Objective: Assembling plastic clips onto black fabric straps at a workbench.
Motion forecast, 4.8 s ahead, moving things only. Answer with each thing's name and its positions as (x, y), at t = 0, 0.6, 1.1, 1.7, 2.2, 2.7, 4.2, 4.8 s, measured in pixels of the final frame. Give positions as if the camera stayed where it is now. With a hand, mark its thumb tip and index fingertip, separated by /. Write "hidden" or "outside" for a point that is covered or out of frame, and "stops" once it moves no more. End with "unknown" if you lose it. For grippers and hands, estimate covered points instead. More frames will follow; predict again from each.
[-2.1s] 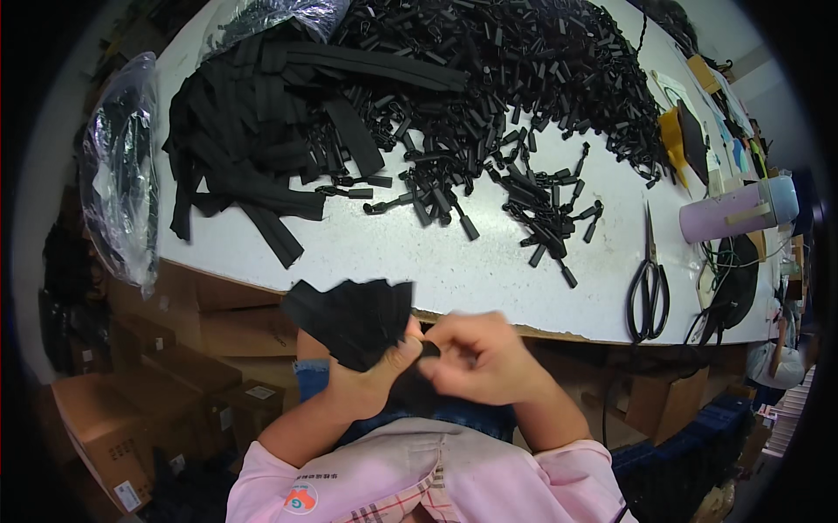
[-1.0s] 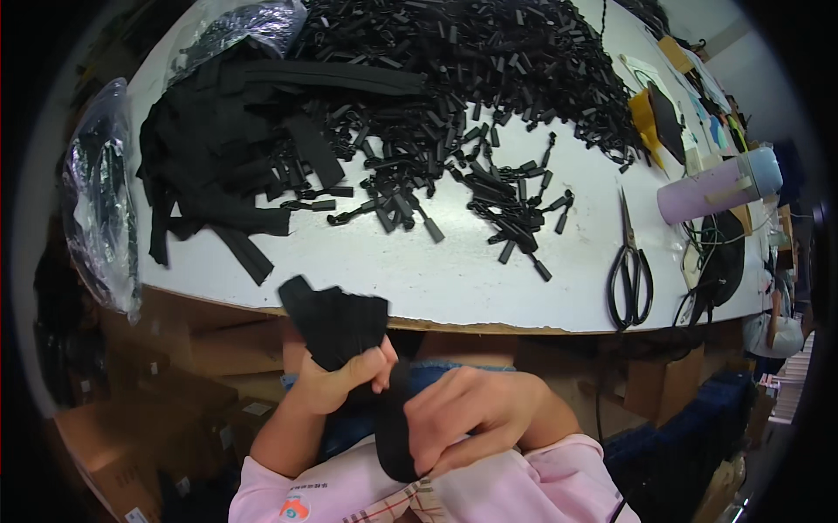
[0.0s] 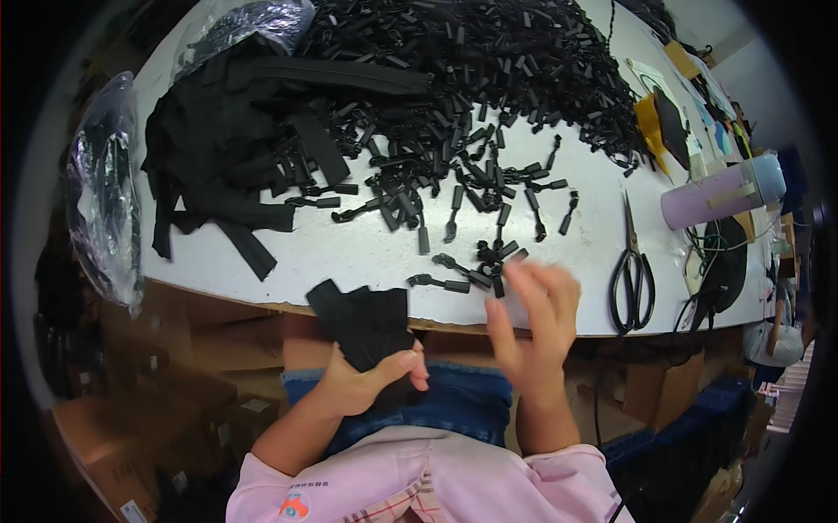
bunch of black fabric straps: (367, 327) (345, 343) (347, 410) (333, 329) (336, 336) (352, 340) (309, 352) (340, 374)
black zipper pull clip: (439, 282) (439, 282) (439, 282) (446, 286) (451, 289) (436, 295) (384, 315) (407, 330)
left hand: (412, 352)/(415, 343) (408, 375)/(400, 351) (401, 382)/(402, 362) (386, 333)/(385, 322) (388, 334)/(386, 323) (398, 344)/(397, 332) (376, 353)/(369, 328) (405, 366)/(401, 345)
right hand: (485, 313)/(506, 275) (420, 368)/(424, 353) (411, 361)/(410, 362) (438, 315)/(431, 299) (437, 329)/(427, 309) (437, 333)/(437, 319) outside (420, 359)/(426, 348)

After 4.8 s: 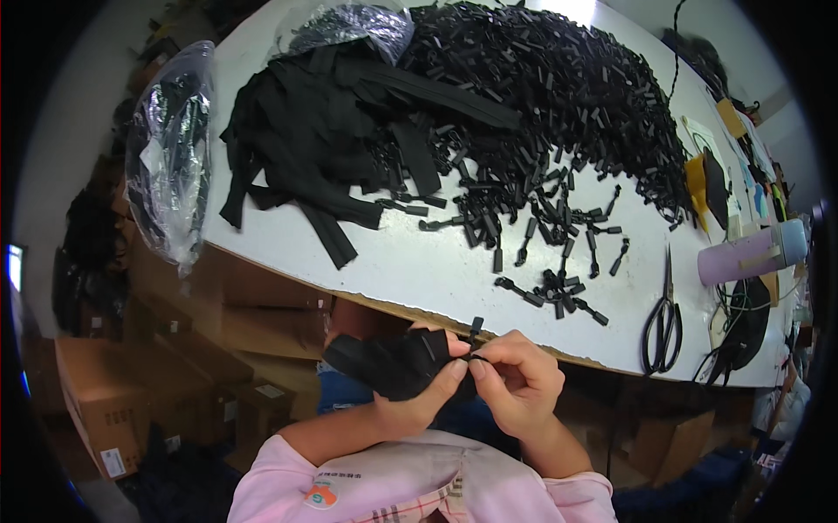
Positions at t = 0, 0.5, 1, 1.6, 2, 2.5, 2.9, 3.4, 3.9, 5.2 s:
bunch of black fabric straps: (399, 366) (408, 344) (404, 352) (408, 336) (408, 319) (404, 334) (404, 325) (417, 330) (422, 339) (407, 345)
black zipper pull clip: (474, 333) (478, 359) (476, 348) (475, 347) hidden hidden hidden hidden hidden hidden
black zipper pull clip: (519, 292) (519, 292) (519, 292) (519, 292) (519, 292) (519, 292) (500, 282) (492, 320) (485, 311) (481, 327)
left hand: (461, 367)/(463, 348) (462, 369)/(468, 350) (461, 358)/(470, 338) (456, 358)/(459, 349) (446, 347)/(447, 332) (454, 371)/(453, 354) (450, 351)/(448, 339) (464, 350)/(463, 331) (463, 353)/(467, 337) (461, 361)/(470, 340)
right hand: (476, 363)/(483, 354) (480, 367)/(482, 365) (475, 357)/(480, 351) (476, 364)/(480, 357) (456, 373)/(463, 360) (466, 367)/(469, 364) (487, 299)/(500, 297) (487, 346)/(481, 339) (484, 349)/(481, 338) (472, 363)/(476, 360)

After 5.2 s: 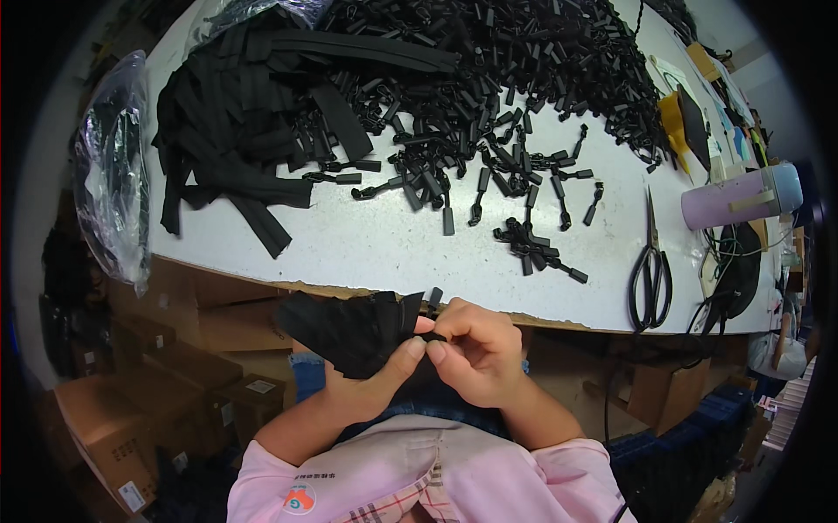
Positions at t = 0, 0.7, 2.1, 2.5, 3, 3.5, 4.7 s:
bunch of black fabric straps: (356, 333) (357, 314) (355, 324) (368, 302) (372, 315) (352, 323) (341, 314)
black zipper pull clip: (433, 305) (427, 339) hidden hidden hidden hidden hidden
black zipper pull clip: hidden hidden hidden hidden hidden (421, 297) (427, 316)
left hand: (419, 345)/(425, 321) (413, 346)/(418, 331) (413, 345)/(412, 329) (419, 323)/(415, 305) (425, 325)/(423, 308) (415, 332)/(412, 306) (408, 334)/(410, 317)
right hand: (434, 344)/(438, 341) (432, 354)/(435, 341) (481, 281)/(488, 264) (534, 233)/(535, 218) (449, 319)/(442, 307) (434, 329)/(440, 316) (429, 336)/(431, 326)

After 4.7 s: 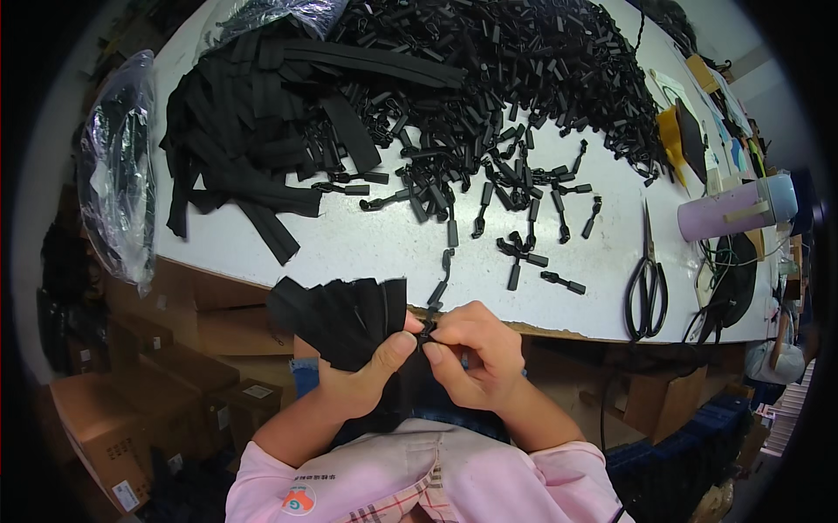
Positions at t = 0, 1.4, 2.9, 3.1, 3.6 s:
bunch of black fabric straps: (347, 322) (370, 337) (362, 310) (363, 308) (344, 312)
black zipper pull clip: (524, 254) (524, 254) (511, 237) (513, 238) hidden
left hand: (412, 342)/(413, 325) (421, 387)/(415, 351) (416, 330)/(412, 312) (414, 327)/(410, 309) (397, 333)/(385, 314)
right hand: (431, 344)/(434, 334) (455, 380)/(463, 380) (524, 238)/(524, 226) (527, 238)/(525, 226) (530, 235)/(534, 220)

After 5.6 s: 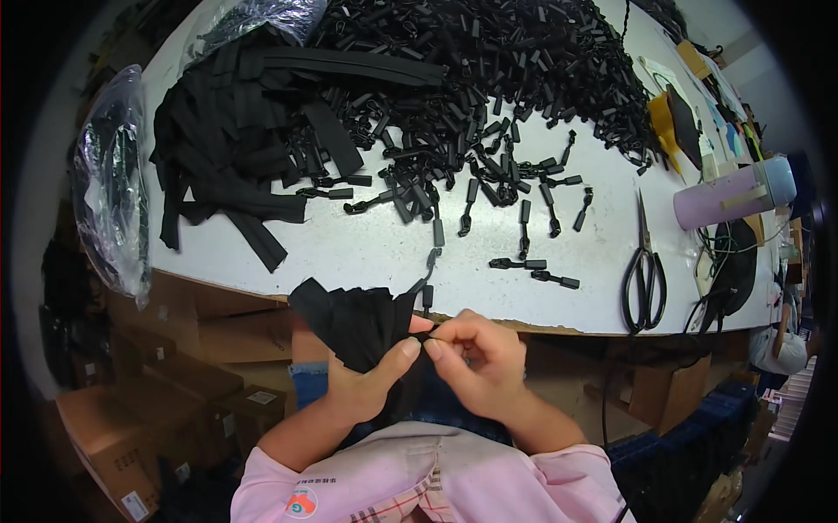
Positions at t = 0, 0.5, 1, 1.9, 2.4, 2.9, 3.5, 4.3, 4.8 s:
bunch of black fabric straps: (359, 327) (354, 346) (348, 319) (375, 391) (366, 323) (375, 343) (355, 335) stops
black zipper pull clip: (517, 264) (517, 264) (517, 264) (517, 264) (505, 282) (438, 307) (432, 312) (436, 314) (427, 335)
left hand: (419, 348)/(418, 327) (417, 361)/(422, 344) (409, 337)/(406, 330) (429, 373)/(426, 359) (426, 340)/(422, 324) (431, 350)/(428, 329) (421, 348)/(417, 326) (420, 355)/(422, 327) (420, 353)/(418, 340)
right hand: (434, 348)/(438, 342) (432, 364)/(434, 358) (420, 390)/(420, 371) (438, 357)/(438, 350) (499, 283)/(505, 277) (454, 346)/(440, 325) (442, 349)/(443, 338) (438, 353)/(439, 350) (436, 358)/(442, 350)

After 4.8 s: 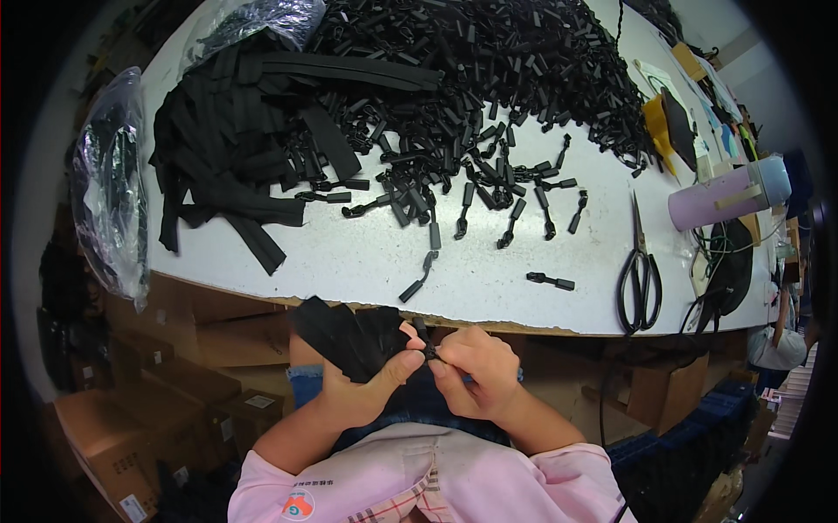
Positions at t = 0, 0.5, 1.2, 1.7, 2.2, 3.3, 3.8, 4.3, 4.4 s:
bunch of black fabric straps: (354, 340) (365, 347) (364, 349) (370, 354) (371, 320) (362, 316) (366, 333) (351, 342) (351, 328)
black zipper pull clip: (512, 222) (512, 222) (512, 222) (512, 222) (512, 222) (514, 215) (432, 304) (426, 309) (429, 321)
left hand: (416, 354)/(414, 341) (422, 363)/(421, 345) (424, 362)/(422, 350) (420, 358)/(415, 344) (414, 336)/(414, 327) (415, 338)/(416, 326) (425, 344)/(421, 328) (417, 346)/(412, 321) (413, 348)/(409, 322)
right hand: (432, 359)/(437, 351) (433, 362)/(436, 347) (438, 361)/(439, 347) (438, 367)/(442, 356) (420, 377)/(416, 350) (501, 261)/(503, 246) (451, 340)/(444, 324) (434, 345)/(438, 336) (435, 349)/(437, 342)

